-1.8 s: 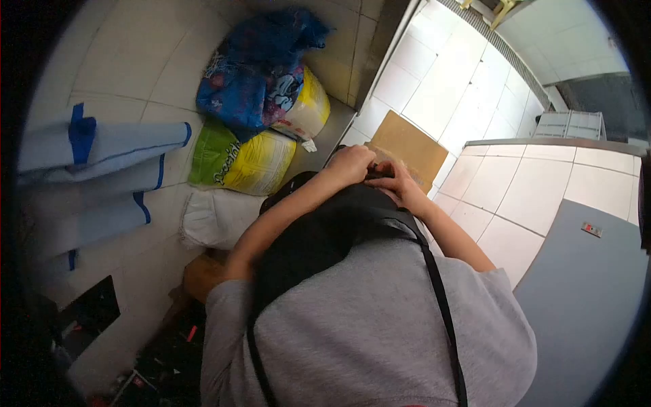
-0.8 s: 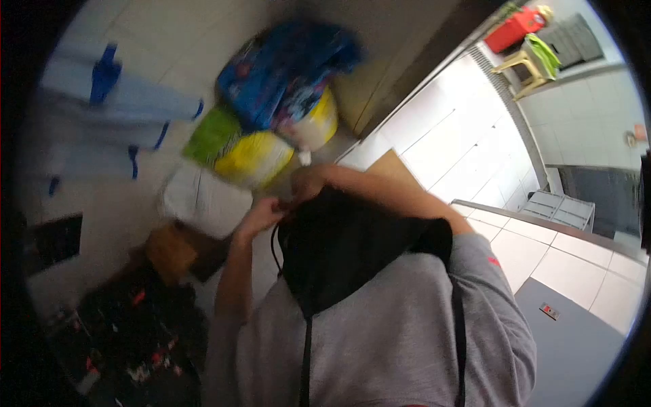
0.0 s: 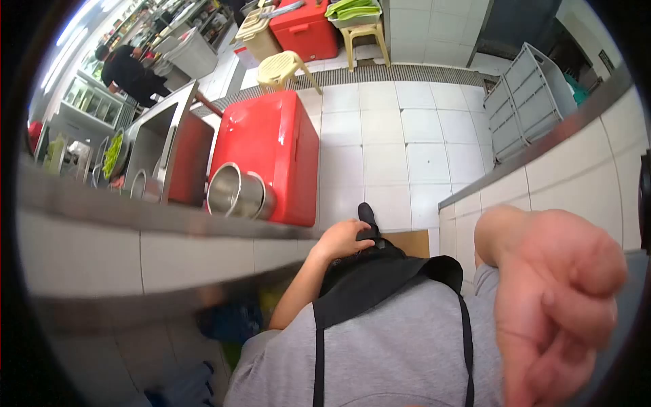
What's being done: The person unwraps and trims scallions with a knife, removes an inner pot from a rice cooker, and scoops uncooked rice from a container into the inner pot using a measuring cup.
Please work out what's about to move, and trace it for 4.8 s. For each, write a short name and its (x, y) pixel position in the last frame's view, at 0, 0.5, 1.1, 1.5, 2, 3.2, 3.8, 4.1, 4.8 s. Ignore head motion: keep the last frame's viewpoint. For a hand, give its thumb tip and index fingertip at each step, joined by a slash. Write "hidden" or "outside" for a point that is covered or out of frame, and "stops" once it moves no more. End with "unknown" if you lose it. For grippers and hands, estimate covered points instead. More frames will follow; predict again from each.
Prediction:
bunch of scallions: hidden hidden hidden hidden outside (274, 7) (273, 14) (275, 15) (286, 9)
left hand: (371, 239)/(368, 224) (320, 130)/(315, 134) (302, 61)/(298, 67) (281, 49)/(282, 57) (289, 16)/(289, 17) (297, 47)/(298, 52) (285, 31)/(287, 31) (279, 14)/(279, 9) (288, 10)/(287, 5)
right hand: (512, 385)/(541, 338) (408, 134)/(406, 141) (345, 34)/(343, 38) (300, 13)/(299, 15) outside/(314, 0) (290, 7)/(286, 5) (287, 0)/outside outside (301, 6)/(297, 3)

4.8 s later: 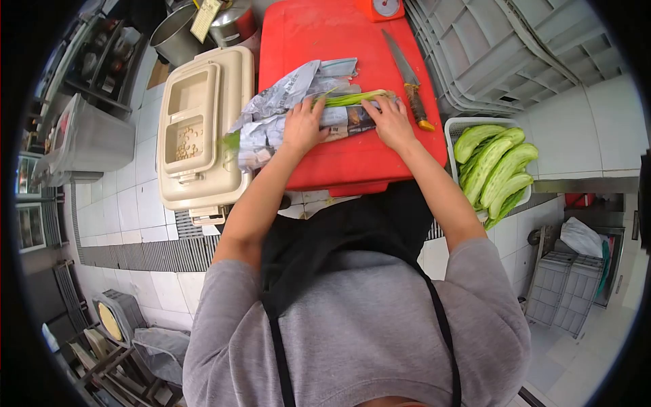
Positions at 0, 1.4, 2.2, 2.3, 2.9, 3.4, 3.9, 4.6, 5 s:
bunch of scallions: (315, 110) (314, 127) (320, 129) stops
newspaper wrapping: (297, 110) (314, 95) (315, 87) stops
kitchen knife with yellow handle: (409, 79) (409, 79) (409, 79) (409, 79) (409, 79) (409, 79) (409, 77) (416, 123) (415, 135)
left hand: (326, 124)/(323, 99) (355, 132)/(361, 94) (375, 103)/(375, 96) (375, 103)/(375, 95) (373, 109)/(367, 100) (381, 132)/(365, 103) (379, 109)/(372, 101) (373, 143)/(368, 138) (380, 140)/(376, 98)
right hand: (380, 118)/(366, 102) (423, 130)/(428, 127) (400, 132)/(402, 127) (411, 116)/(412, 111) (394, 98)/(390, 94) (377, 148)/(381, 141) (417, 108)/(424, 98) (419, 148)/(423, 147) (419, 172)/(430, 160)

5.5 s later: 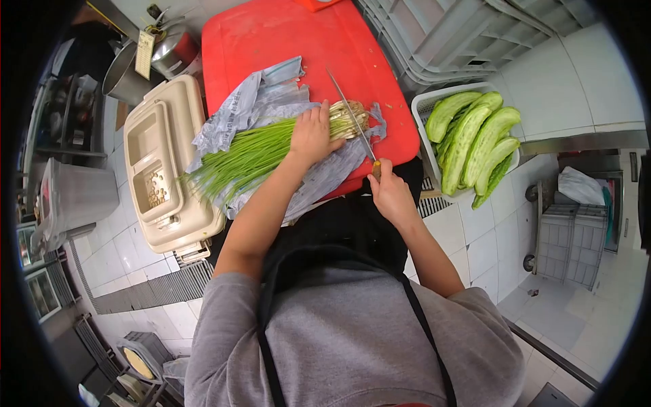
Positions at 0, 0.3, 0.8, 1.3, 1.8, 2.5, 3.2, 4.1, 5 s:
bunch of scallions: (273, 146) (271, 145) (272, 143) (270, 146) (267, 147) (265, 148) (279, 142) (291, 125) (242, 145)
newspaper wrapping: (259, 104) (259, 104) (259, 104) (259, 104) (259, 104) (259, 104) (273, 93) (291, 113) (257, 107)
kitchen knife with yellow handle: (358, 127) (358, 116) (367, 116) (353, 132) (333, 106) (346, 122) (384, 73) (383, 84) (383, 84)
left hand: (343, 138)/(326, 100) (339, 123)/(330, 100) (346, 121)/(328, 90) (341, 135)/(324, 108) (338, 133)/(325, 108) (337, 131)/(323, 107) (270, 100)/(239, 76) (297, 131)/(293, 84) (259, 154)/(261, 150)
right hand: (372, 174)/(382, 160) (374, 170)/(386, 154) (379, 169)/(391, 155) (374, 183)/(383, 172) (353, 145)/(361, 134) (365, 157)/(371, 147) (394, 102)/(402, 87) (386, 96)/(384, 93) (268, 155)/(262, 146)

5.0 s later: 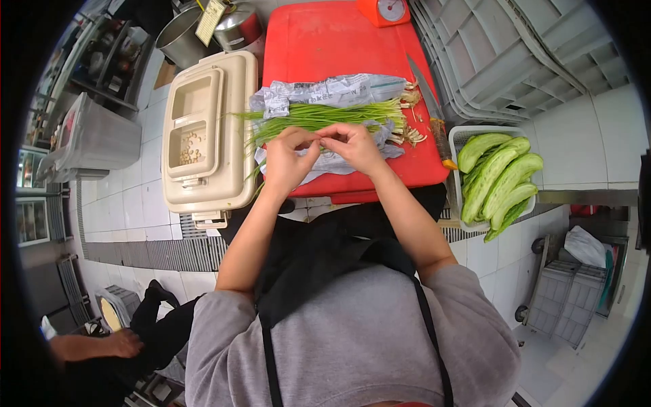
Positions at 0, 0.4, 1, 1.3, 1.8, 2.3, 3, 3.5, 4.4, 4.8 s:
bunch of scallions: (325, 116) (325, 116) (321, 117) (320, 107) (333, 98) stops
newspaper wrapping: (331, 95) (331, 95) (322, 95) (308, 125) (362, 85) (368, 87) stops
single scallion stalk: hidden hidden hidden hidden hidden hidden hidden hidden (333, 150) (325, 161)
left hand: (316, 137)/(318, 135) (324, 175)/(344, 150) (330, 131)/(349, 141) (350, 102)/(341, 104) (311, 106)/(292, 97) (334, 141)/(330, 127) (325, 99)/(327, 104) (330, 112)/(330, 114) (333, 147)/(339, 151) (279, 173)/(284, 183)
right hand: (322, 141)/(317, 133) (312, 199)/(306, 197) (369, 91)/(366, 78) (356, 105)/(356, 99) (385, 101)/(393, 96) (359, 127)/(363, 128) (372, 139)/(370, 141) (357, 150)/(357, 152) (352, 145)/(336, 131) (376, 144)/(373, 141)

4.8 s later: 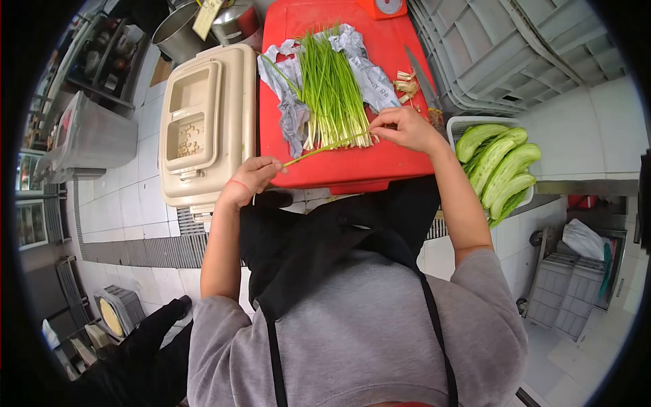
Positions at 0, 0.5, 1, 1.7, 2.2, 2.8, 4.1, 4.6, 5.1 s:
bunch of scallions: (332, 92) (332, 92) (332, 92) (332, 92) (328, 86) (319, 72) stops
single scallion stalk: (325, 149) (322, 146) (326, 134) (302, 149) hidden hidden hidden hidden hidden
left hand: (279, 161)/(284, 171) (285, 161)/(287, 164) (288, 151)/(290, 150) (300, 145)/(300, 144) (312, 97)/(307, 92) (214, 130)/(204, 123) (161, 153)/(159, 148) (151, 166)/(147, 159) (147, 260)/(144, 261)
right hand: (376, 131)/(373, 128) (371, 125)/(367, 118) (367, 129)/(362, 122) (311, 130)/(308, 134) (352, 118)/(363, 102) (292, 211)/(294, 208) (186, 137)/(184, 137) (174, 143)/(173, 141) (400, 169)/(402, 167)

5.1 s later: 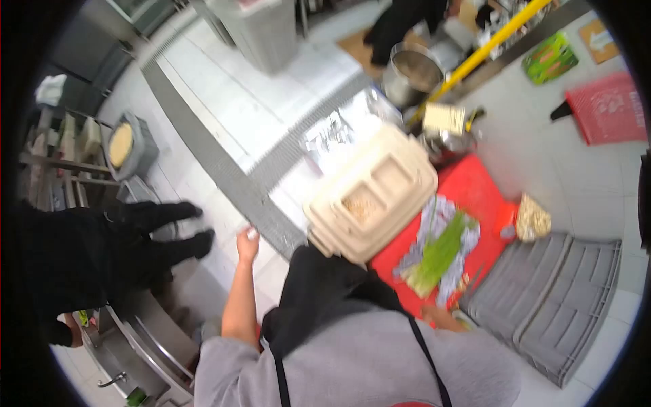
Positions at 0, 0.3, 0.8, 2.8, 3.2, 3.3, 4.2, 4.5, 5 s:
left hand: (258, 231)/(251, 224) (242, 220)/(236, 215) (184, 202)/(183, 199) (120, 76)/(121, 78) (137, 24)/(137, 26) outside outside outside outside
right hand: (418, 314)/(419, 312) (377, 191)/(379, 194) (285, 191)/(287, 187) outside outside outside outside outside outside

